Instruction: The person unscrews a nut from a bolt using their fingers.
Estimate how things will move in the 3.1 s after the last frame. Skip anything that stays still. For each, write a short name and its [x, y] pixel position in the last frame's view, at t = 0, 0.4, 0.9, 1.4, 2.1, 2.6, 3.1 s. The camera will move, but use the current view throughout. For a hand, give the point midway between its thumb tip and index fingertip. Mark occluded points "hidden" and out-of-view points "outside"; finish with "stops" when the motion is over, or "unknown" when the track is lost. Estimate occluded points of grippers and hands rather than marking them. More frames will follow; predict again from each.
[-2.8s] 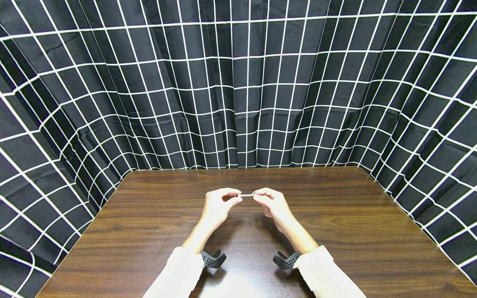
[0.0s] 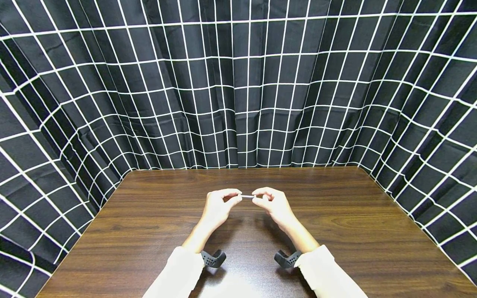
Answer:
silver metal bolt: [247, 196] [246, 195] [246, 195] [245, 199] [243, 209] [241, 215] [241, 217]
small metal nut: [256, 196] [255, 195] [255, 195] [256, 201] [260, 211] stops
left hand: [245, 196] [245, 196] [245, 197] [244, 200] [243, 208] [242, 214] [241, 217]
right hand: [258, 198] [258, 198] [259, 197] [259, 203] [264, 213] stops

